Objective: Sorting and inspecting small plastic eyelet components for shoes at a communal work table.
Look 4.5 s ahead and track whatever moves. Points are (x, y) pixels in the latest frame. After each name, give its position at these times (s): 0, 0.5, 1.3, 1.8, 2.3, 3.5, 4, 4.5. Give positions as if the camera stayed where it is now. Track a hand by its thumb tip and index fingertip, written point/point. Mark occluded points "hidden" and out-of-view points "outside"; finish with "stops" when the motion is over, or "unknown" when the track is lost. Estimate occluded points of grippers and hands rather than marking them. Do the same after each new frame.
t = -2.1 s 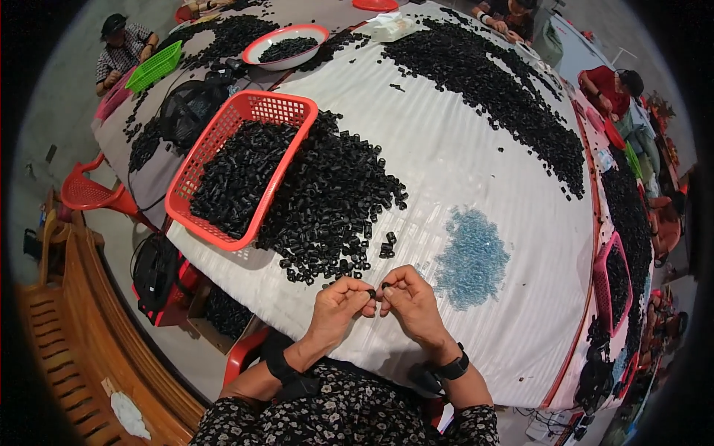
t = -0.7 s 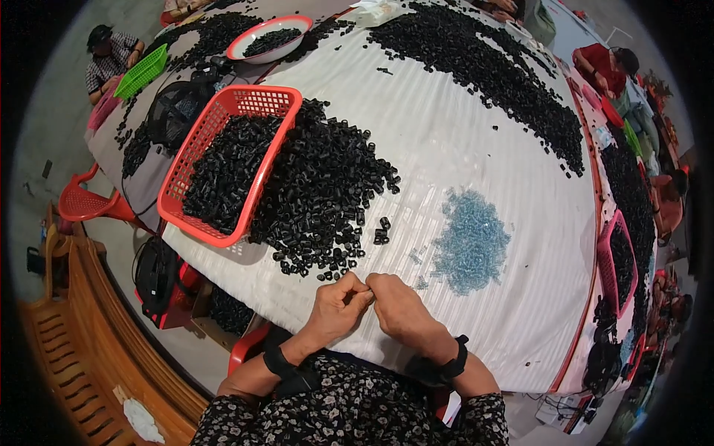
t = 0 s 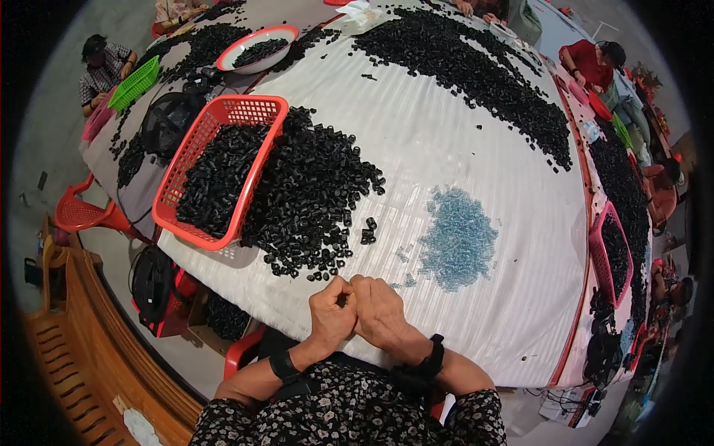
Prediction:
small black plastic housing: hidden (349, 287) (328, 277) hidden hidden hidden hidden hidden
small black plastic housing: hidden hidden hidden hidden hidden (373, 246) (375, 244) (381, 267)
tiny translucent blue insert: hidden hidden hidden (382, 273) (371, 287) hidden hidden (387, 268)
left hand: (357, 291)/(352, 297) (346, 291)/(351, 279) (336, 285)/(329, 273) (226, 210)/(203, 187) (367, 283)/(374, 286) (365, 234)/(372, 228) (374, 252)/(367, 239) (382, 276)/(376, 264)
right hand: (355, 303)/(352, 285) (354, 300)/(360, 273) (393, 289)/(396, 283) (385, 275)/(392, 272) (373, 286)/(372, 285) (392, 262)/(394, 263) (397, 259)/(399, 258) (390, 266)/(392, 266)

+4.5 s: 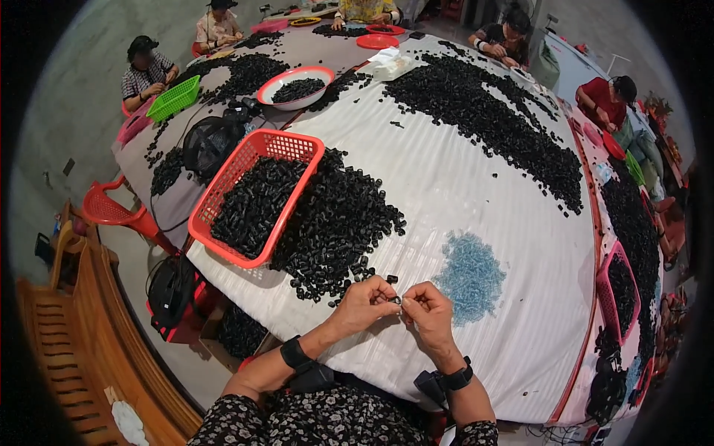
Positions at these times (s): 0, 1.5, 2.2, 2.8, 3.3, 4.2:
small black plastic housing: (396, 300) (377, 319) (382, 331) (386, 343) (379, 342) (373, 313)
left hand: (396, 308)/(392, 297) (372, 320)/(373, 319) (376, 331)/(379, 329) (381, 342)/(383, 341) (373, 341)/(378, 339) (366, 313)/(371, 310)
right hand: (405, 299)/(406, 299) (382, 319)/(383, 319) (386, 326)/(388, 328) (386, 345)/(396, 340) (389, 292)/(387, 287) (386, 310)/(384, 305)

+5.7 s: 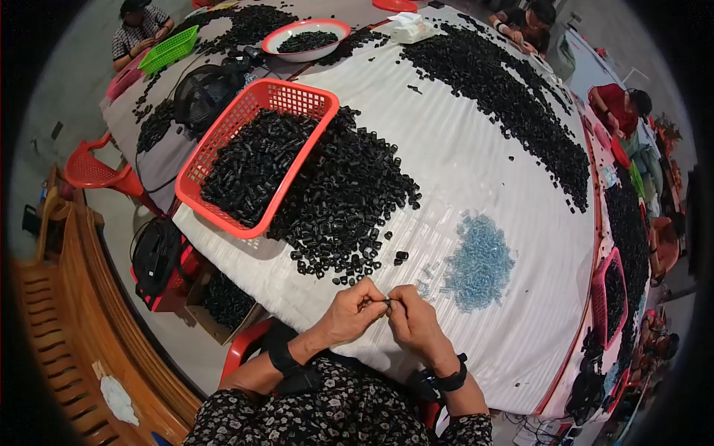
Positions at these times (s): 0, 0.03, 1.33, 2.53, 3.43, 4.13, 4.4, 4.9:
small black plastic housing: (386, 302) (386, 302) hidden (312, 235) hidden hidden hidden hidden
left hand: (384, 306)/(379, 304) (384, 305)/(378, 303) (384, 304)/(379, 306) (308, 240)/(309, 230) (420, 279)/(424, 286) (406, 282)/(400, 285) (400, 254)/(393, 254) (405, 250)/(399, 245)
right hand: (390, 307)/(391, 297) (390, 308)/(390, 296) (382, 312)/(387, 294) (438, 271)/(440, 269) (430, 277)/(432, 273) (416, 281)/(415, 282) (427, 273)/(427, 270) (429, 270)/(429, 269)

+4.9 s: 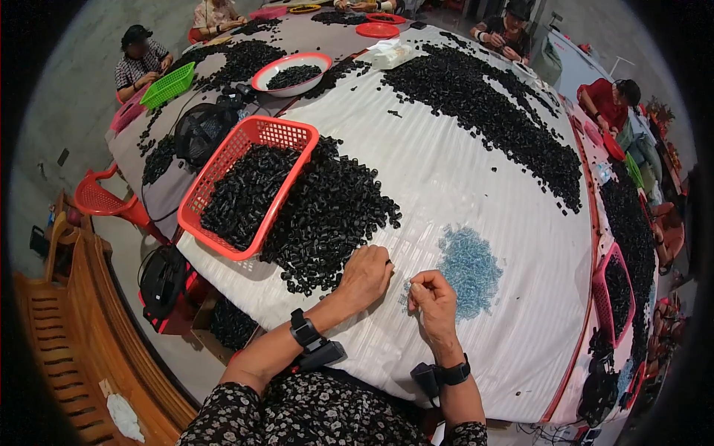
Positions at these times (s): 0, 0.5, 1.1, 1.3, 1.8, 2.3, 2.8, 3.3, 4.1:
small black plastic housing: (389, 263) (389, 298) (386, 316) (380, 331) (375, 336) (375, 325) (369, 311) (370, 305) (372, 305)
small black plastic ring: hidden (380, 275) (380, 275) (380, 275) (380, 275) (383, 280) (385, 285) (381, 298) hidden
tiny translucent blue insert: (409, 282) (400, 297) hidden hidden hidden hidden hidden hidden hidden
left hand: (391, 266)/(383, 262) (384, 297)/(391, 293) (383, 315)/(385, 313) (376, 330)/(380, 327) (373, 335)/(377, 330) (371, 324)/(376, 323) (365, 311)/(371, 309) (366, 306)/(371, 302) (372, 308)/(371, 307)
right hand: (413, 284)/(413, 283) (407, 296)/(408, 292) (392, 310)/(396, 307) (386, 330)/(389, 326) (377, 336)/(384, 330) (386, 286)/(383, 279) (389, 288)/(388, 278) (385, 298)/(383, 291) (377, 313)/(372, 296)

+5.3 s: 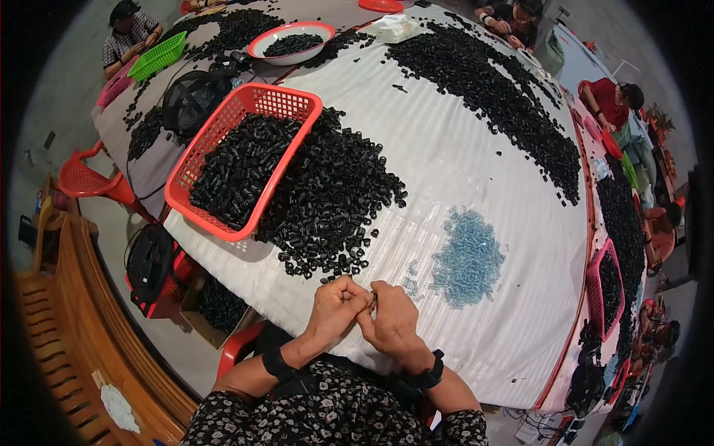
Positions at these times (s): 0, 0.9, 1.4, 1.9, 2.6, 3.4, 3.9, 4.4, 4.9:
small black plastic housing: (374, 298) (362, 290) (336, 277) hidden hidden hidden hidden hidden hidden
small black plastic housing: hidden hidden hidden hidden hidden (364, 265) (374, 284) (379, 293) (371, 320)
tiny translucent blue insert: hidden hidden hidden hidden (404, 272) (394, 280) (391, 285) (384, 291) hidden
left hand: (369, 296)/(366, 297) (358, 296)/(367, 283) (336, 276)/(331, 270) (234, 208)/(223, 193) (340, 264)/(344, 254) (360, 274)/(363, 267) (372, 290)/(374, 281) (378, 297)/(378, 289) (367, 318)/(370, 313)
right hand: (366, 306)/(373, 287) (406, 280)/(413, 264) (415, 270)/(414, 264) (428, 266)/(427, 255) (409, 274)/(416, 272) (396, 279)/(397, 275) (396, 285)/(397, 282) (387, 294)/(389, 292) (374, 318)/(382, 316)

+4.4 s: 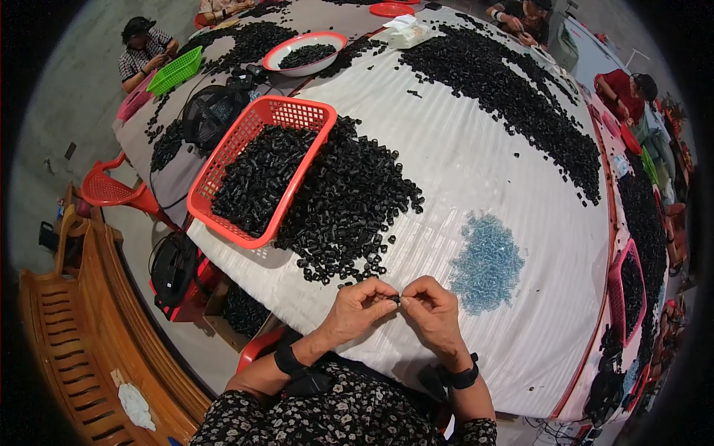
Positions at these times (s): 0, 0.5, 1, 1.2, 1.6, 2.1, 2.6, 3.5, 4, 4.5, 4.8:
small black plastic housing: (395, 299) (386, 325) (384, 336) (385, 334) (390, 334) (395, 330) (377, 300) (388, 299) (383, 306) hidden hidden
small black plastic ring: (392, 239) (392, 239) (392, 239) (392, 239) (392, 239) (397, 250) (403, 262) (391, 296) (386, 303) hidden hidden
left hand: (393, 304)/(394, 295) (383, 323)/(386, 319) (378, 334)/(385, 334) (380, 333)/(387, 334) (384, 333)/(390, 332) (388, 329)/(393, 331) (373, 303)/(378, 300) (383, 300)/(384, 300) (381, 304)/(378, 306) (384, 296)/(380, 300) (381, 297)/(374, 302)
right hand: (403, 301)/(405, 298) (390, 324)/(398, 322) (447, 277)/(447, 276) (432, 281)/(434, 279) (425, 280)/(433, 279) (398, 245)/(401, 240) (409, 261)/(408, 255) (395, 297)/(396, 295) (393, 308)/(395, 305) (387, 304)/(385, 292) (383, 309)/(380, 291)

